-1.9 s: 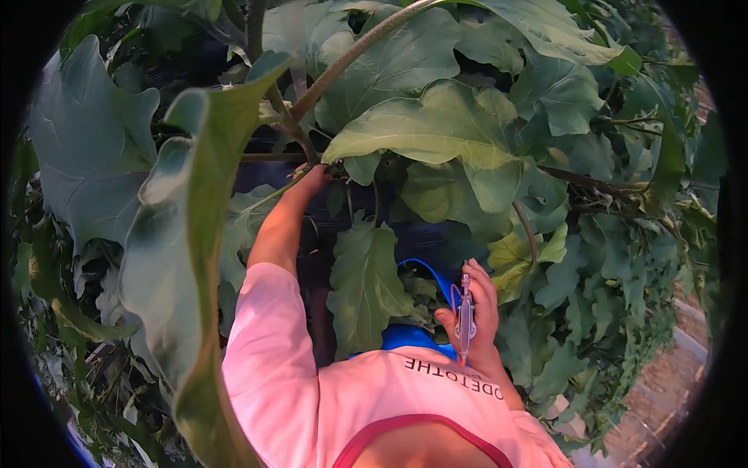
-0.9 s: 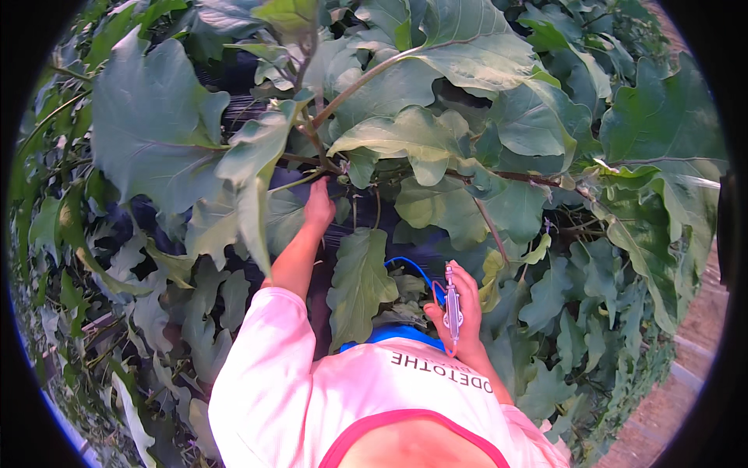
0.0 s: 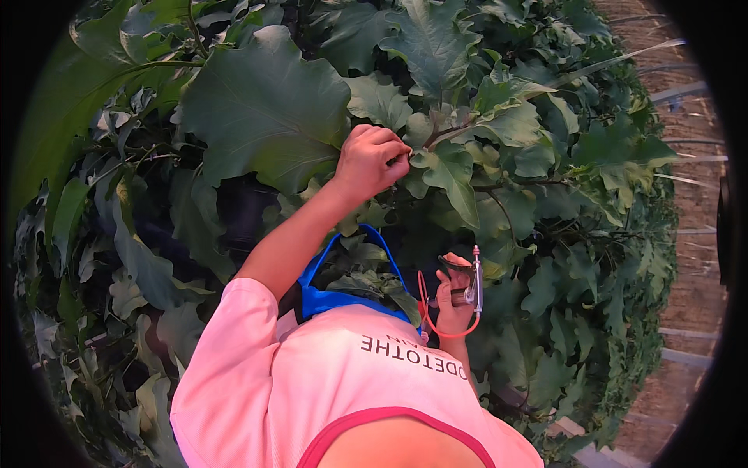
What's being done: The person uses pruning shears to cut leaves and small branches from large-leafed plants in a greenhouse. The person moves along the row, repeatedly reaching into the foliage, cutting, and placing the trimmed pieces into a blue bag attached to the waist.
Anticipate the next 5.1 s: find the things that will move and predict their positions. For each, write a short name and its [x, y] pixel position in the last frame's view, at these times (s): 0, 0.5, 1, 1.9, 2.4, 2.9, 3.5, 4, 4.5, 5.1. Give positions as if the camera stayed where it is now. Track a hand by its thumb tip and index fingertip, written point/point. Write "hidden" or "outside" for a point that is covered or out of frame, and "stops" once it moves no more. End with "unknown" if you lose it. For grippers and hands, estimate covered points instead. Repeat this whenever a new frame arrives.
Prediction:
silver hand tool with red hose: [475, 284] [463, 293] [452, 244] [429, 205] [423, 204] [414, 202] [383, 116] [413, 83] [231, 32] [162, 11]
left hand: [402, 152]/[405, 150] [410, 153]/[415, 142] [402, 175]/[409, 156] [406, 161]/[412, 153] [410, 157]/[407, 152] [415, 150]/[412, 156] [281, 209]/[285, 186] [199, 167]/[204, 155] [219, 68]/[230, 56] [189, 54]/[192, 48]
right hand: [442, 284]/[460, 259] [425, 287]/[445, 263] [414, 248]/[434, 220] [394, 208]/[411, 191] [389, 207]/[407, 191] [383, 210]/[406, 192] [353, 140]/[354, 107] [388, 84]/[404, 80] [207, 51]/[248, 12] [163, 28]/[187, 1]

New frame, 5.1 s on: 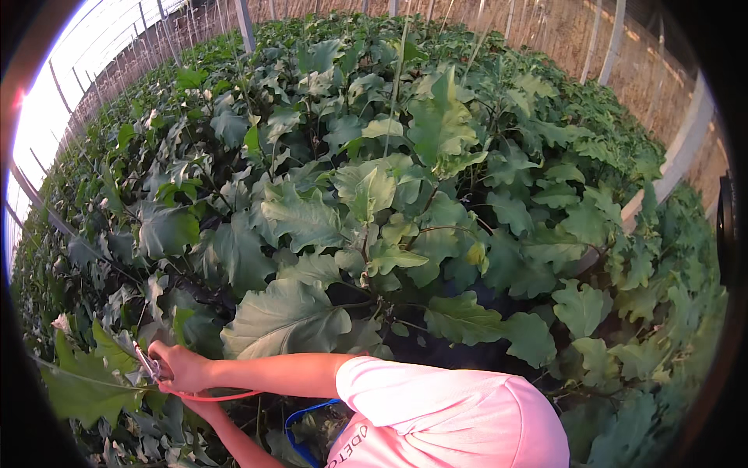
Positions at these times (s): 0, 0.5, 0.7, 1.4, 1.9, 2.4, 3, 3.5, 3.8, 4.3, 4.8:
silver hand tool with red hose: [150, 366] [168, 339] [191, 343] [211, 310] [243, 310] [216, 332] [218, 295] [297, 411] [229, 418] [209, 343] [231, 314]
left hand: [188, 374]/[183, 368] [217, 395]/[206, 383] [227, 384]/[215, 369] [228, 354]/[220, 352] [183, 361]/[159, 357] [233, 420]/[225, 414] [272, 411]/[267, 403] [273, 460]/[265, 454] outside/[233, 467] [255, 441]/[238, 433] [209, 393]/[205, 398]
right hand: [166, 376]/[157, 347] [182, 365]/[168, 331] [191, 364]/[178, 329] [216, 311]/[213, 302] [230, 334]/[224, 317] [220, 353]/[203, 331] [207, 336]/[199, 305] [306, 430]/[276, 418] [241, 436]/[217, 418] [206, 363]/[195, 341] [221, 332]/[216, 310]

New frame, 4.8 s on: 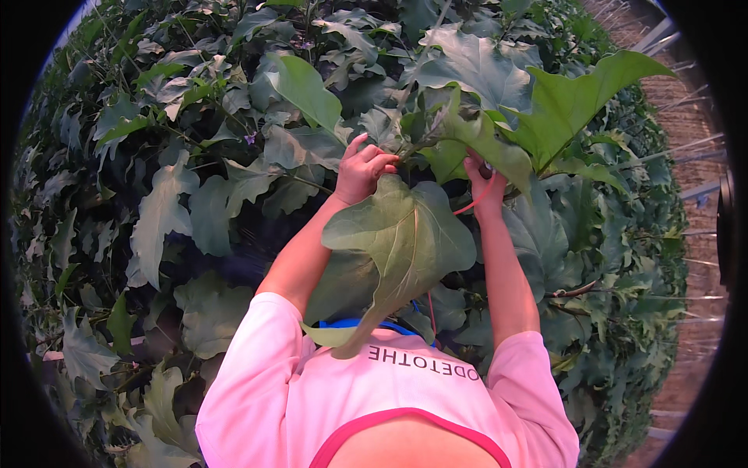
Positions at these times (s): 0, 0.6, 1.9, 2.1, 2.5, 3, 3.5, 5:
silver hand tool with red hose: [486, 167] [443, 142] [472, 143] [453, 147] [448, 150] [446, 270] [422, 268] [419, 267]
left hand: [388, 167]/[384, 164] [313, 169]/[303, 148] [342, 147]/[330, 142] [311, 150]/[310, 122] [314, 226]/[311, 198] [371, 322]/[387, 311] [334, 169]/[341, 164] [330, 127]/[328, 128]
right hand: [464, 160]/[478, 147] [418, 145]/[435, 124] [442, 147]/[458, 129] [428, 151]/[441, 130] [421, 154]/[436, 132] [419, 257]/[442, 225] [403, 275]/[425, 251] [411, 279]/[425, 256]

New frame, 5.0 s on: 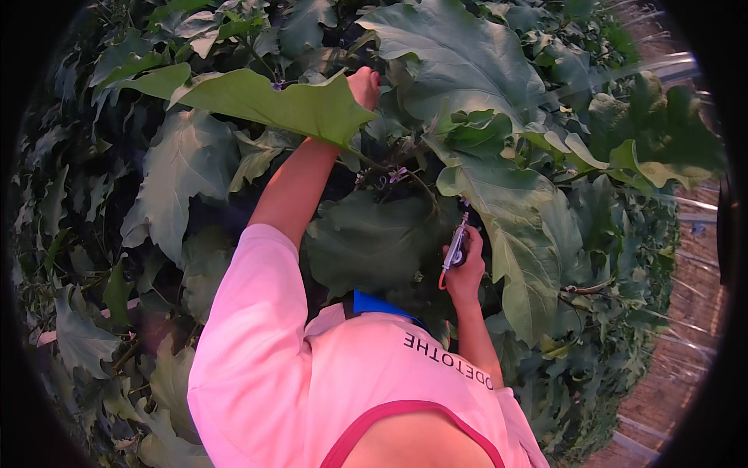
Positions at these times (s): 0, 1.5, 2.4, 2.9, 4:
silver hand tool with red hose: [456, 246] [570, 437] [605, 399] [619, 385] [629, 391]
left hand: [384, 86]/[379, 87] [521, 382]/[518, 378] [600, 403]/[602, 402] [615, 391]/[616, 388] [627, 395]/[627, 392]
right hand: [446, 257]/[464, 236] [578, 425]/[576, 435] [604, 406]/[606, 410] [612, 412]/[611, 416] [626, 417]/[624, 422]

